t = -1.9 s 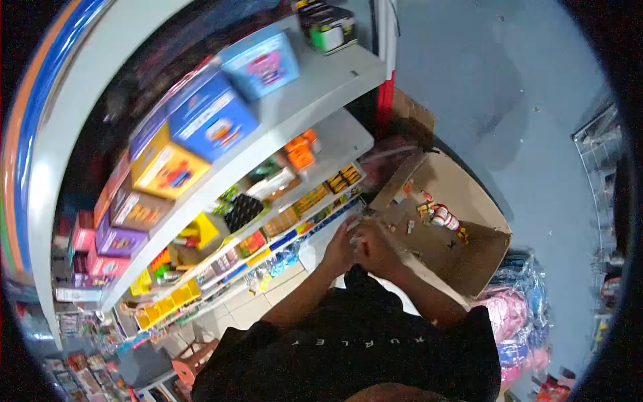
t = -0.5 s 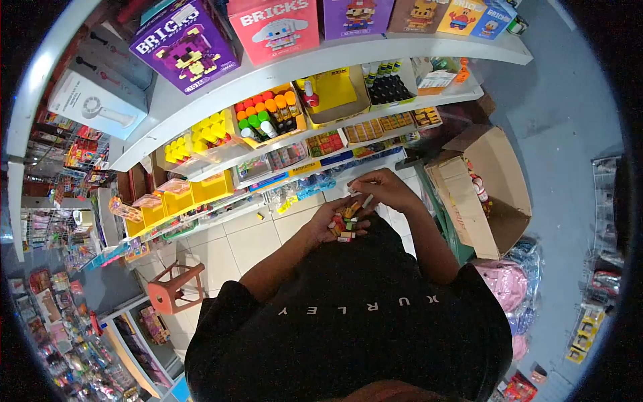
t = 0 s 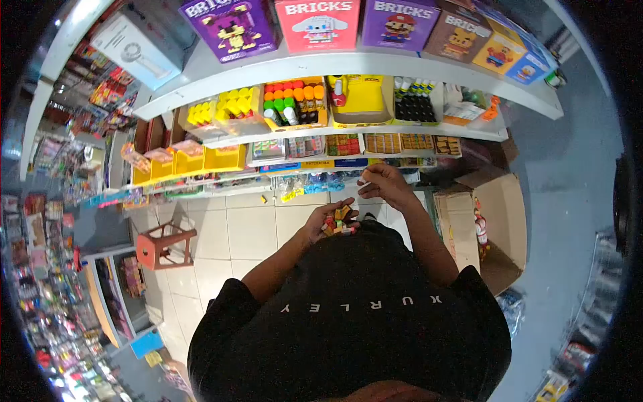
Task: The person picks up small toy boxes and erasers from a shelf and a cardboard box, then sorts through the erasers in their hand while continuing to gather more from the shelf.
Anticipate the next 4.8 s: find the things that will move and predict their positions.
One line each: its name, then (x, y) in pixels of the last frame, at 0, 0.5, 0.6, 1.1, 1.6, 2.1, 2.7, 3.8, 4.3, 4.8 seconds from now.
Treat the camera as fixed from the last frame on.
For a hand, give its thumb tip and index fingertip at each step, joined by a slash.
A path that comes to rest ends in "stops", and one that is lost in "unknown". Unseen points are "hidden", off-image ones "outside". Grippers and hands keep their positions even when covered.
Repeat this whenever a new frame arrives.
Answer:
handful of colorful erasers: (340, 222) (331, 231) (325, 234) (293, 247) (279, 242) (279, 244) (281, 238) (267, 200) (246, 209) (245, 220)
small pale eraser: (362, 180) (336, 169) (328, 163) hidden hidden hidden hidden hidden hidden hidden
left hand: (339, 202)/(352, 201) (327, 212)/(339, 208) (322, 215)/(334, 211) (290, 230)/(296, 225) (274, 226)/(281, 221) (274, 228)/(281, 223) (275, 223)/(283, 217) (261, 184)/(265, 178) (238, 195)/(241, 188) (238, 207)/(239, 199)
right hand: (365, 173)/(362, 175) (336, 173)/(333, 169) (329, 169)/(328, 162) (308, 143)/(307, 134) (316, 143)/(314, 141) (317, 144)/(316, 139) (313, 147)/(313, 146) (293, 184)/(293, 180) (314, 147)/(315, 141) (314, 146)/(310, 139)

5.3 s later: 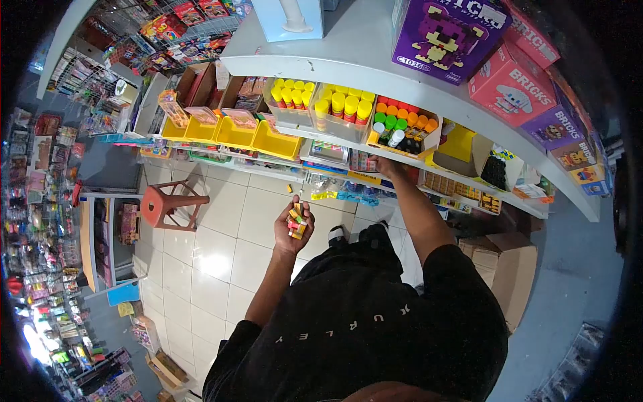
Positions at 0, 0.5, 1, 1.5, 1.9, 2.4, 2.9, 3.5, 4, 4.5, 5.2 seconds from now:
handful of colorful erasers: (296, 222) (297, 222) (310, 201) (324, 204) (346, 208) (366, 235) (376, 250) (400, 227) (403, 234) (389, 236) (403, 227)
small yellow eraser: hidden hidden hidden hidden hidden hidden hidden hidden (426, 233) (439, 202) (440, 211)
left hand: (291, 204)/(295, 197) (291, 205)/(295, 197) (302, 183)/(308, 176) (319, 188)/(328, 184) (344, 189)/(352, 183) (361, 216)/(370, 210) (369, 233)/(376, 227) (394, 208)/(401, 202) (400, 215)/(409, 207) (383, 220)/(391, 211) (398, 211)/(406, 204)
right hand: (375, 163)/(373, 155) (370, 160)/(371, 153) (345, 189)/(344, 180) (336, 219)/(334, 211) (391, 216)/(391, 202) (450, 174)/(452, 178) (444, 170)/(448, 171) (446, 210)/(445, 206) (428, 239)/(424, 231) (437, 210)/(441, 192) (437, 216)/(438, 210)

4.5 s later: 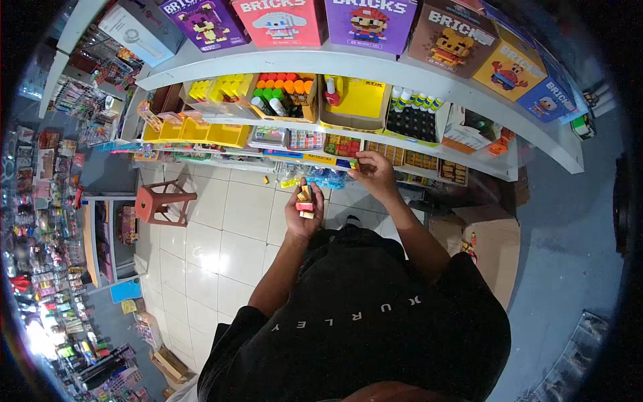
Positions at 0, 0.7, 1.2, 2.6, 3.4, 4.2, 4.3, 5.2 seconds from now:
handful of colorful erasers: (304, 203) (315, 193) (310, 198) (358, 181) (348, 185) (302, 199) (303, 198) (329, 182)
small yellow eraser: (354, 165) (383, 182) hidden hidden hidden hidden hidden hidden
small yellow eraser: hidden hidden hidden (357, 192) (390, 185) hidden hidden hidden
red eraser: hidden hidden hidden hidden (347, 191) (304, 205) (304, 204) (330, 187)
left hand: (298, 187)/(302, 178) (309, 177)/(315, 169) (303, 182)/(309, 175) (353, 164)/(361, 158) (343, 172)/(349, 166) (296, 186)/(300, 180) (296, 185)/(301, 179) (321, 169)/(327, 161)
right hand: (351, 173)/(357, 155) (379, 187)/(381, 181) (424, 159)/(431, 152) (382, 199)/(387, 192) (393, 186)/(391, 185) (399, 145)/(406, 143) (399, 145)/(406, 142) (370, 173)/(371, 167)

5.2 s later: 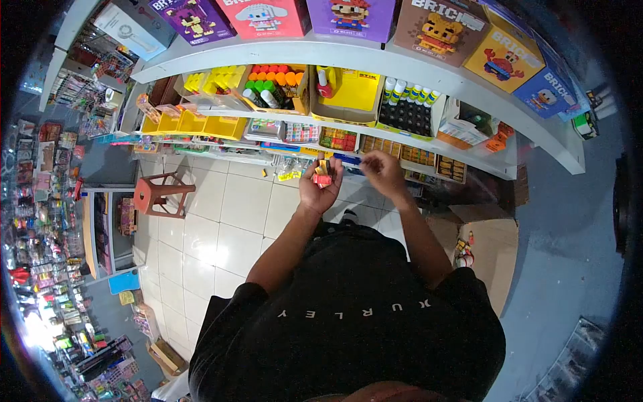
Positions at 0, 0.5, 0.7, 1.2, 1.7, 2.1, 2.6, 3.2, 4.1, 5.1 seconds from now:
handful of colorful erasers: (321, 175) (318, 184) (296, 196) (246, 217) (250, 185) (263, 171) (246, 177) (213, 190) (219, 183) (236, 179)
red eraser: (321, 180) (318, 183) (337, 161) hidden hidden hidden hidden hidden hidden hidden
small orange eraser: hidden hidden hidden hidden hidden (261, 179) (248, 196) hidden hidden hidden
left hand: (313, 162)/(320, 154) (311, 172)/(318, 164) (290, 184)/(294, 176) (236, 210)/(236, 201) (244, 175)/(247, 168) (257, 158)/(264, 151) (241, 167)/(245, 160) (209, 182)/(209, 174) (216, 175)/(216, 168) (231, 172)/(232, 165)
right hand: (362, 167)/(363, 161) (325, 193)/(327, 182) (339, 167)/(342, 162) (333, 132)/(334, 131) (323, 144)/(326, 142) (265, 184)/(264, 176) (255, 202)/(256, 195) (327, 142)/(329, 141) (326, 139)/(329, 129) (324, 149)/(322, 143)

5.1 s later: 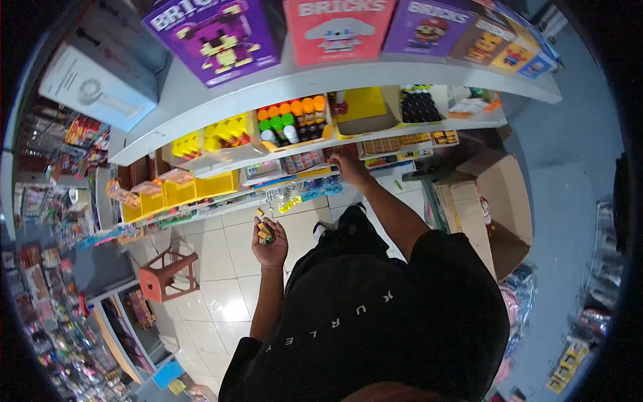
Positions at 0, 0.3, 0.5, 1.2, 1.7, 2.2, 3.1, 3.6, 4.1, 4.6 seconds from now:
handful of colorful erasers: (265, 232) (283, 220) (298, 212) (345, 223) (346, 200) (331, 201) (264, 246) (289, 218) (336, 210) (355, 222)
yellow and black eraser: hidden hidden hidden hidden hidden hidden (264, 244) (289, 217) (338, 209) (356, 221)
left hand: (256, 227)/(256, 219) (275, 211)/(276, 203) (289, 206)/(290, 198) (334, 217)/(333, 209) (336, 195)/(337, 185) (321, 189)/(327, 179) (255, 243)/(255, 234) (281, 211)/(283, 205) (329, 204)/(333, 196) (346, 217)/(348, 208)
right hand: (336, 165)/(332, 161) (377, 184)/(376, 181) (412, 166)/(410, 166) (417, 126)/(418, 118) (414, 142)/(414, 136) (343, 204)/(338, 195) (299, 155)/(300, 153) (372, 202)/(375, 197) (440, 135)/(437, 131) (423, 120)/(429, 115)

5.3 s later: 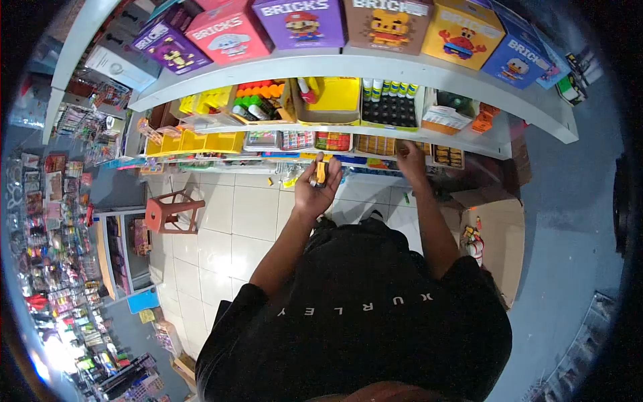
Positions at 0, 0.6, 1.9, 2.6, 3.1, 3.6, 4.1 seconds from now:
yellow and black eraser: (320, 172) (321, 185) hidden hidden hidden hidden hidden
small tan eraser: hidden hidden (342, 196) (397, 180) (351, 186) (361, 189) hidden
left hand: (311, 163)/(320, 155) (318, 169)/(332, 167) (345, 185)/(351, 175) (397, 164)/(413, 164) (331, 161)/(365, 161) (287, 188)/(304, 187) (262, 204)/(276, 201)
right hand: (397, 150)/(400, 143) (324, 192)/(323, 177) (463, 147)/(466, 149) (397, 187)/(399, 176) (356, 190)/(349, 181) (362, 189)/(364, 186) (365, 131)/(374, 128)

